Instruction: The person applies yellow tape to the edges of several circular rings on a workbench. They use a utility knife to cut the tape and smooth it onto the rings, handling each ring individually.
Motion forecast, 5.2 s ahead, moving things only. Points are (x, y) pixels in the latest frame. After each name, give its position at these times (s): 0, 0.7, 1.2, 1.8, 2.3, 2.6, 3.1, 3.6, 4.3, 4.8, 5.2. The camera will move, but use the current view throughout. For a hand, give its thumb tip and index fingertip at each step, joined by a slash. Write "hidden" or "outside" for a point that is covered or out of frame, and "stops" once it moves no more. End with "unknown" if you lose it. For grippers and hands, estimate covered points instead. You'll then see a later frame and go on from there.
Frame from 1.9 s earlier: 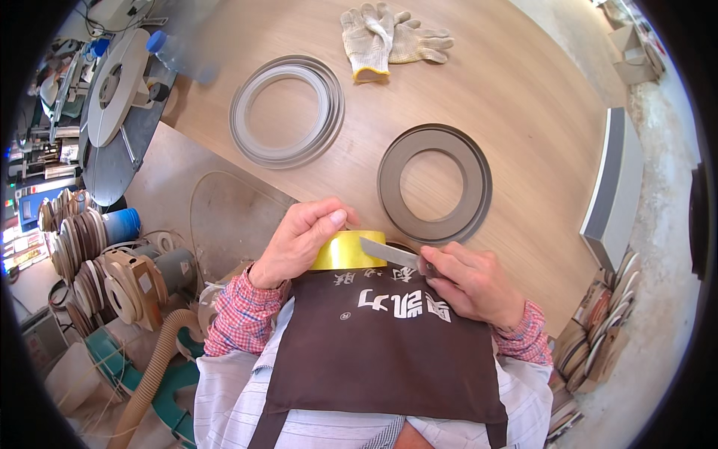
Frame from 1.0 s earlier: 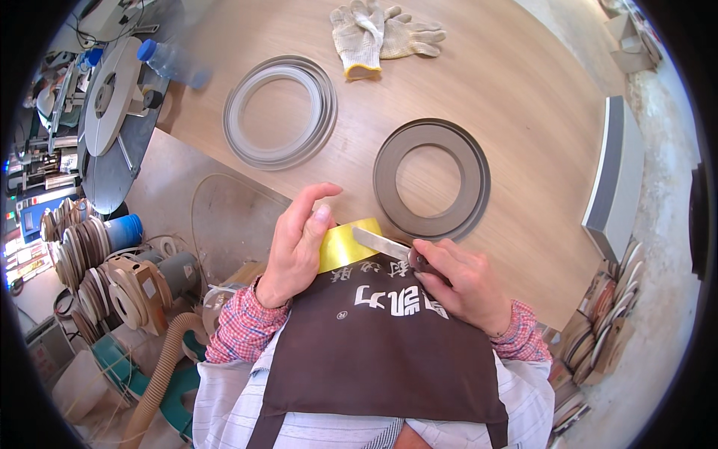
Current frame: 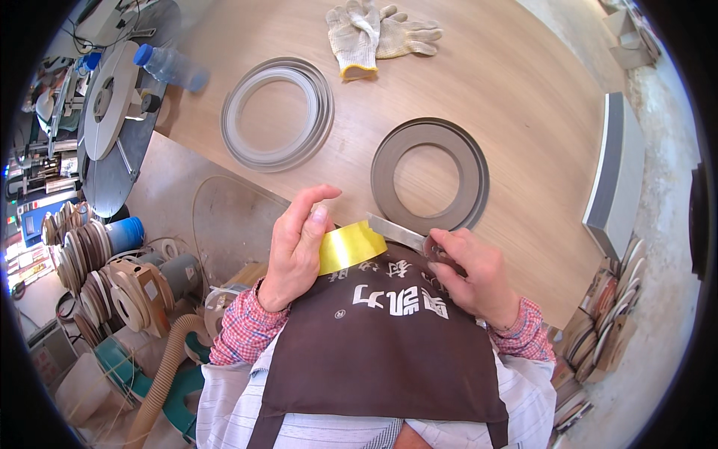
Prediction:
yellow tape roll: (350, 247) (343, 233) (350, 250) (355, 249) (373, 214) (363, 186) (370, 205) (379, 218) (314, 243) (306, 244) (307, 242)
metal utility knife: (417, 241) (473, 234) (537, 181) stops
left hand: (323, 207)/(336, 193) (325, 215)/(325, 193) (340, 225)/(346, 199) (356, 217)/(365, 175) (315, 175)/(335, 143) (373, 217)/(341, 139) (387, 210)/(376, 154) (384, 231)/(382, 164) (303, 217)/(323, 227) (293, 220)/(314, 226) (298, 222)/(317, 226)
right hand: (436, 265)/(433, 234) (483, 250)/(468, 226) (478, 192)/(479, 164) (373, 227)/(374, 219) (390, 209)/(393, 200) (384, 164)/(381, 157) (386, 172)/(383, 168) (411, 166)/(411, 162) (492, 208)/(493, 202) (462, 245)/(463, 238) (411, 238)/(413, 234)

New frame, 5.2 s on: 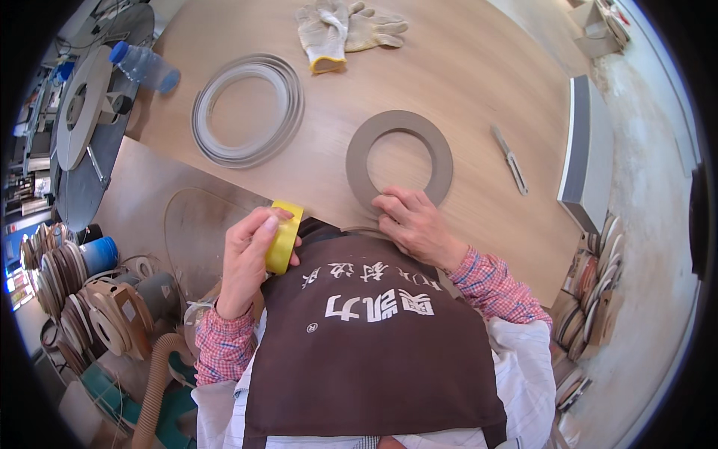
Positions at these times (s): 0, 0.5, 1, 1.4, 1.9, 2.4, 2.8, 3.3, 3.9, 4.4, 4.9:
yellow tape roll: (283, 237) (294, 173) (306, 173) (299, 169) (304, 182) (311, 180) (313, 180) (333, 172) (306, 170) (325, 169) (322, 166)
left hand: (272, 216)/(292, 220) (332, 200)/(334, 175) (342, 195)/(345, 171) (336, 189)/(335, 161) (335, 206)/(334, 177) (341, 204)/(343, 176) (342, 201)/(344, 177) (365, 197)/(364, 180) (334, 187)/(334, 160) (350, 195)/(356, 177) (352, 189)/(357, 170)
right hand: (388, 227)/(390, 223) (373, 216)/(374, 205) (377, 232)/(376, 198) (375, 216)/(371, 185) (369, 222)/(370, 188) (378, 225)/(381, 195) (457, 215)/(456, 204) (441, 223)/(439, 211) (400, 219)/(402, 214) (372, 208)/(372, 200) (356, 201)/(360, 178)

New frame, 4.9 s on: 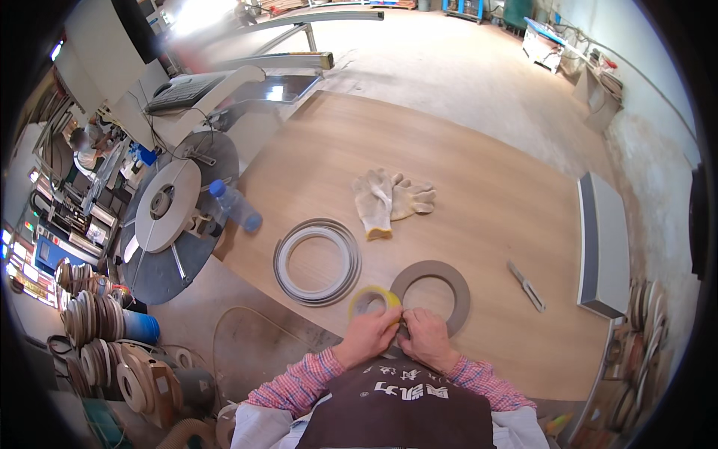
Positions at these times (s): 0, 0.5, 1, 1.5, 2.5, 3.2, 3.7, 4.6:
yellow tape roll: (375, 309) (378, 300) (378, 297) (377, 298) (379, 297) (374, 299) (393, 341) (391, 346)
left hand: (397, 326)/(402, 312) (399, 319)/(406, 302) (400, 316)/(405, 300) (398, 317)/(403, 301) (400, 313)/(406, 301) (383, 305)/(386, 291) (394, 327)/(405, 325) (385, 336)/(388, 330)
right hand: (401, 336)/(404, 318) (419, 345)/(423, 329) (413, 359)/(415, 349) (413, 363)/(412, 349) (411, 344)/(414, 338) (407, 326)/(415, 309) (417, 320)/(425, 301) (411, 329)/(413, 309)

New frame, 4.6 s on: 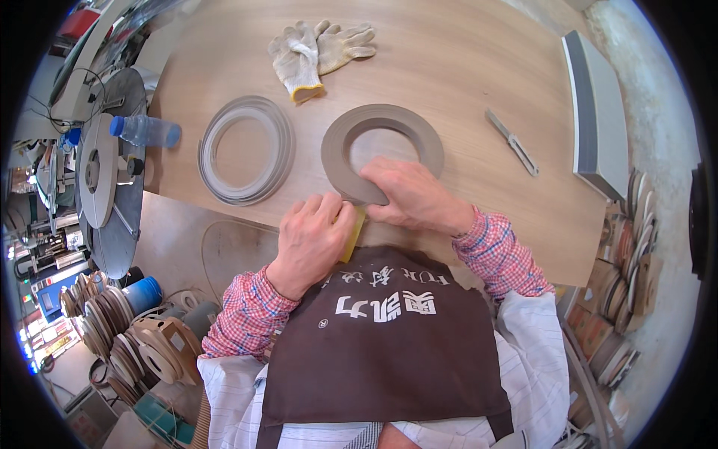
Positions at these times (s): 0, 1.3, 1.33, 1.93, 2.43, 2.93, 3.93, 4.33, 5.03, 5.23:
yellow tape roll: (350, 233) (341, 239) (341, 239) (337, 237) (339, 236) (341, 235) (362, 167) (355, 177) (355, 192) (339, 219)
brown ring of coiled edge banding: (383, 156) (358, 163) (358, 164) (353, 164) (354, 162) (354, 163) (360, 170) (356, 180) (371, 157) (369, 163)
left hand: (341, 222)/(342, 214) (344, 209)/(337, 195) (344, 208)/(338, 193) (335, 188)/(329, 188) (337, 187)/(328, 185) (340, 258)/(339, 231) (353, 206)/(354, 187) (310, 199)/(300, 187) (355, 202)/(334, 162) (332, 223)/(319, 189)
right hand: (371, 207)/(368, 181) (367, 221)/(355, 195) (366, 221)/(355, 195) (364, 221)/(341, 169) (362, 221)/(348, 193) (365, 216)/(357, 192) (385, 228)/(369, 202) (370, 237)/(359, 216) (369, 215)/(372, 199) (367, 219)/(368, 193)

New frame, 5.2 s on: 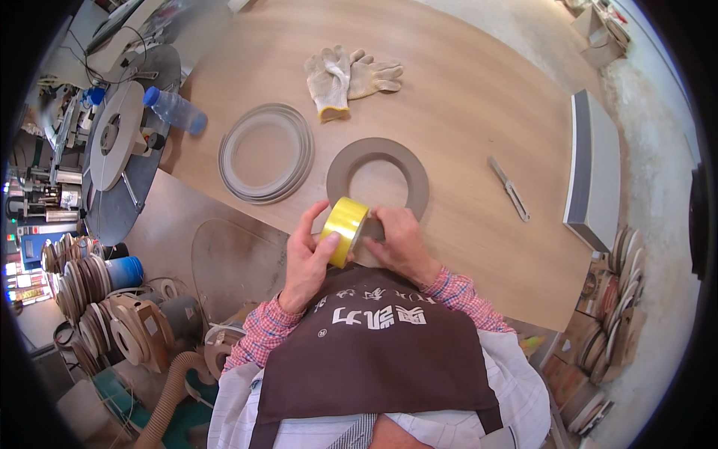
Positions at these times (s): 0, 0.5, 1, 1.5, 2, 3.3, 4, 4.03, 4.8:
yellow tape roll: (343, 231) (324, 244) (323, 247) (315, 248) (299, 242) (317, 237) (320, 257) (320, 257) (324, 247)
brown ring of coiled edge banding: (378, 187) (378, 183) (376, 182) (374, 186) (362, 183) (375, 177) (375, 186) (375, 185) (380, 166)
left hand: (337, 234)/(329, 202) (315, 241)/(316, 212) (321, 249)/(318, 220) (311, 245)/(312, 221) (283, 212)/(298, 201) (302, 220)/(310, 192) (312, 244)/(316, 219) (312, 244)/(316, 219) (320, 241)/(322, 216)
right hand: (367, 239)/(373, 214) (365, 237)/(366, 208) (362, 229)/(368, 204) (364, 233)/(368, 208) (355, 233)/(355, 209) (351, 207)/(355, 203) (355, 237)/(361, 210) (357, 236)/(363, 211) (381, 202)/(384, 194)

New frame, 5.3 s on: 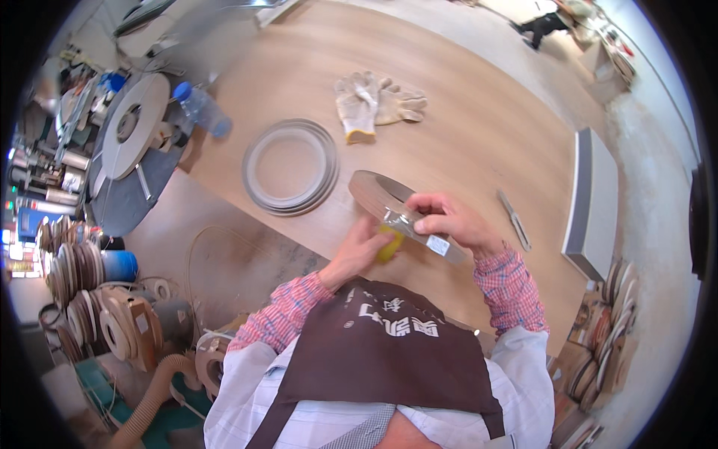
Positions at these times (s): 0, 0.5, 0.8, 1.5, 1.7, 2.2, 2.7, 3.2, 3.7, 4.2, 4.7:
yellow tape roll: (388, 244) (398, 212) (402, 200) (403, 195) (408, 200) (383, 240) (365, 289) (368, 290) (364, 292) (355, 312) (330, 328)
metal utility knife: (514, 219) (514, 219) (514, 219) (514, 219) (515, 218) (434, 194) (425, 187) (414, 256) (389, 257) (507, 214) (507, 214)
brown ring of coiled edge banding: (404, 213) (391, 221) (396, 212) (414, 200) (414, 200) (414, 200) (400, 209) (396, 212) (396, 212) (396, 212) (413, 192)
left hand: (391, 232)/(391, 206) (390, 239)/(392, 215) (384, 228)/(387, 208) (399, 182)/(381, 156) (410, 184)/(396, 162) (390, 226)/(386, 209) (373, 273)/(372, 259) (378, 271)/(382, 263) (372, 276)/(373, 263) (351, 299)/(348, 285) (326, 318)/(320, 301)
right hand: (417, 230)/(402, 221) (398, 260)/(393, 235) (403, 254)/(401, 233) (446, 233)/(449, 223) (497, 218)/(508, 206) (434, 203)/(438, 189) (425, 200)/(430, 185) (422, 261)/(419, 257) (399, 263)/(400, 262) (434, 192)/(442, 156) (412, 224)/(415, 199)

